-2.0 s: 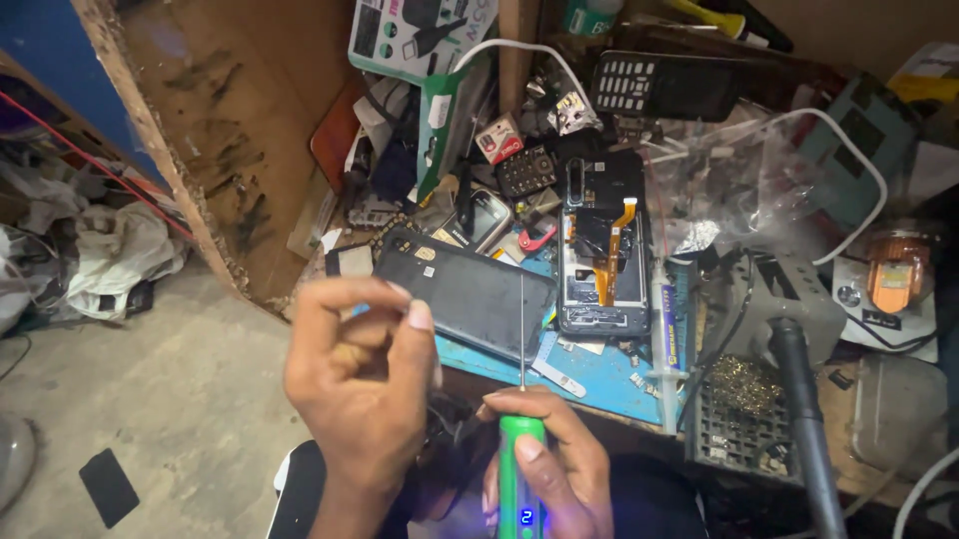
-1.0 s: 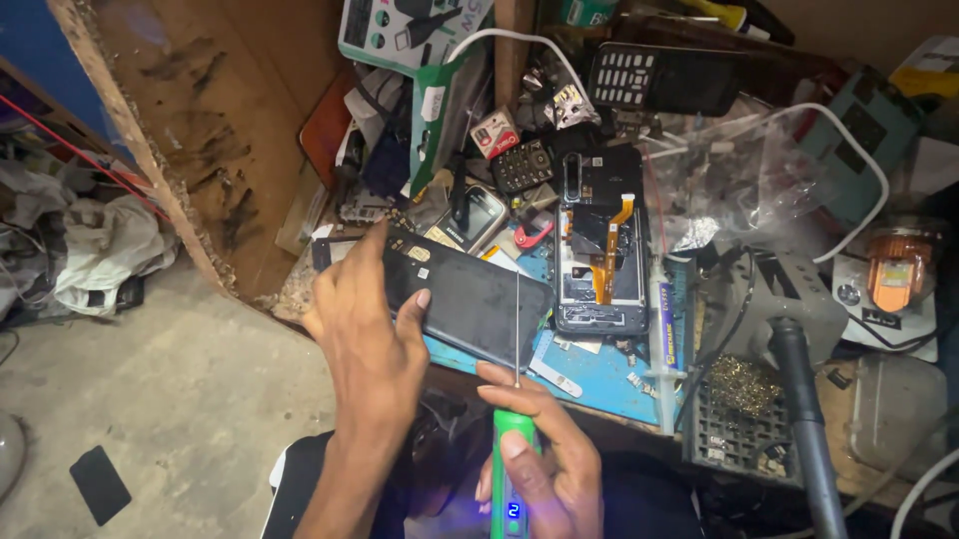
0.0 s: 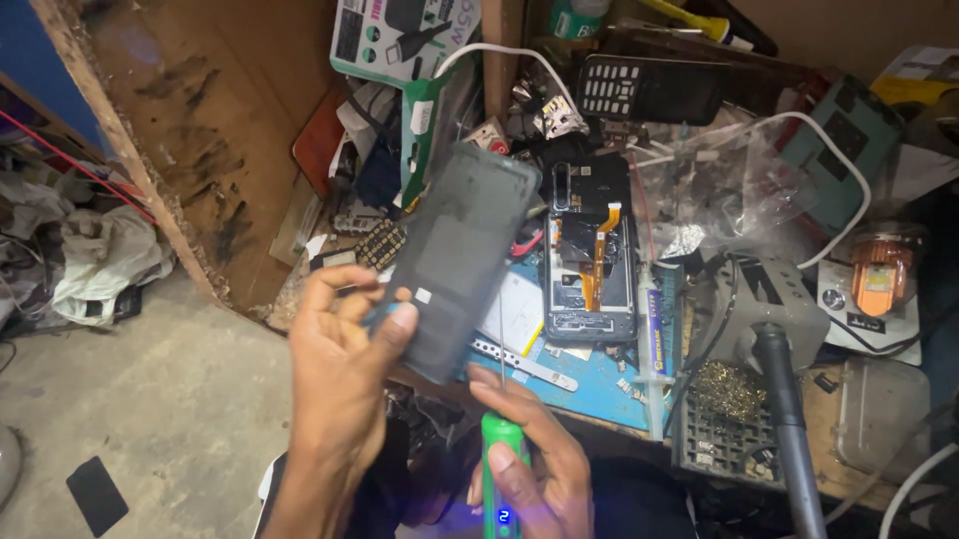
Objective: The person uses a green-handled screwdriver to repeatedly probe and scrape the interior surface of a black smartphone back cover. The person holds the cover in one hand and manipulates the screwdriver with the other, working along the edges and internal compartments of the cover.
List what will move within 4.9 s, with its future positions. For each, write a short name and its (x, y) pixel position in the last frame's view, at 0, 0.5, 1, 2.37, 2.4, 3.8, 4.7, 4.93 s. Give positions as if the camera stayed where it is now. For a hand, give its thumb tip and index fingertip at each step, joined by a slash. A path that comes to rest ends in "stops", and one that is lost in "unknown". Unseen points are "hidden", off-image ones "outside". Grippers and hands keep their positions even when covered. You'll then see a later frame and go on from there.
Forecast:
black smartphone back cover: (457, 260) (399, 245) (364, 235) (371, 238) stops
green-handled electric screwdriver: (502, 440) (526, 426) (479, 451) (465, 471) (465, 471) (466, 473) (471, 467) (474, 466)
left hand: (410, 316)/(373, 276) (425, 312)/(381, 242) (401, 292)/(349, 236) (401, 287)/(354, 232) (401, 287)/(354, 232) (403, 287)/(356, 230) stops
right hand: (500, 452)/(482, 394) (525, 445)/(545, 355) (475, 462)/(468, 371) (462, 476)/(433, 423) (460, 478)/(431, 426) (460, 472)/(430, 439) stops

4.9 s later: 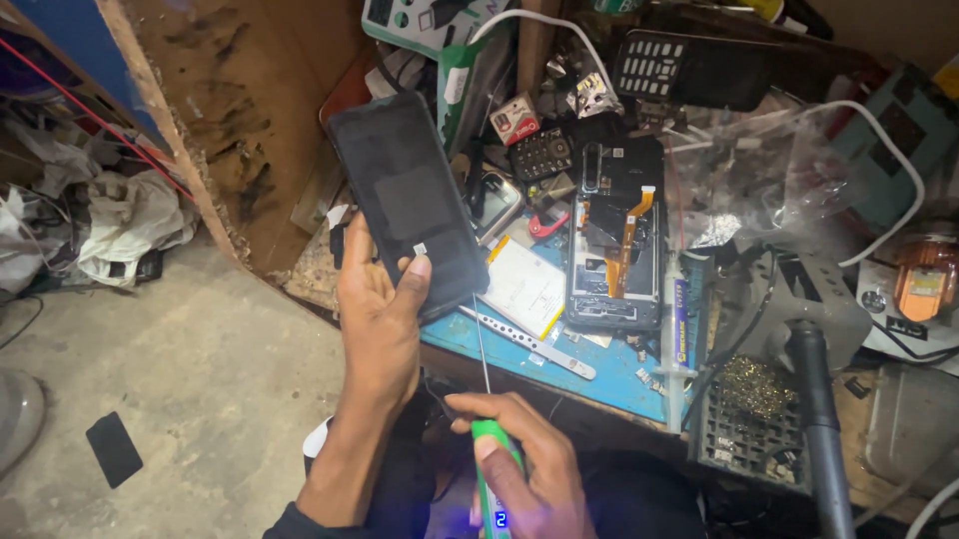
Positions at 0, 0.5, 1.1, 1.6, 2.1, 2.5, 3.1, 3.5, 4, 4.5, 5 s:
green-handled electric screwdriver: (491, 443) (494, 445) (484, 451) (477, 454) (473, 456) (483, 449) (473, 454) (474, 454) (488, 447) (494, 445) (488, 451)
right hand: (479, 445)/(452, 408) (484, 449)/(460, 409) (481, 457)/(456, 417) (477, 461)/(450, 423) (471, 462)/(442, 423) (474, 456)/(444, 415) (465, 464)/(438, 426) (469, 462)/(442, 427) (479, 448)/(452, 412) (484, 442)/(456, 418) (478, 450)/(450, 422)

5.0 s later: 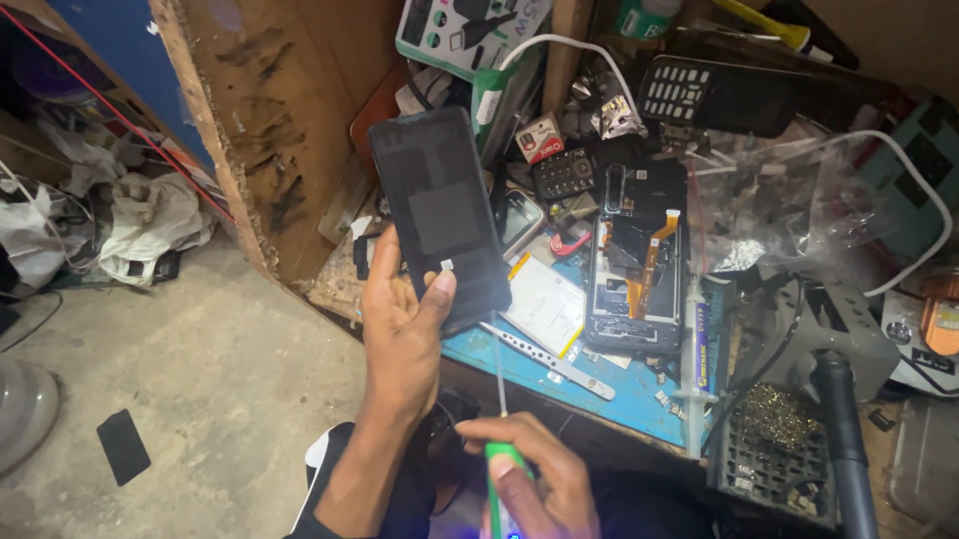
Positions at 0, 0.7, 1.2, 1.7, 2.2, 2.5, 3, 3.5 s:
black smartphone back cover: (441, 220) (438, 220) (483, 243) (541, 290) (546, 301) (545, 299) (543, 299) (536, 292)
green-handled electric screwdriver: (505, 463) (511, 458) (580, 445) (636, 398) (639, 373) (629, 372) (624, 371) (621, 377)
left hand: (456, 272)/(421, 207) (452, 277)/(417, 212) (466, 290)/(437, 221) (496, 316)/(487, 264) (494, 293)/(499, 263) (496, 292)/(501, 260) (494, 290)/(502, 260) (487, 271)/(477, 228)
right hand: (496, 461)/(467, 432) (507, 455)/(475, 434) (587, 453)/(556, 403) (627, 390)/(623, 345) (609, 360)/(631, 305) (603, 361)/(634, 294) (600, 357)/(624, 295) (593, 368)/(629, 299)

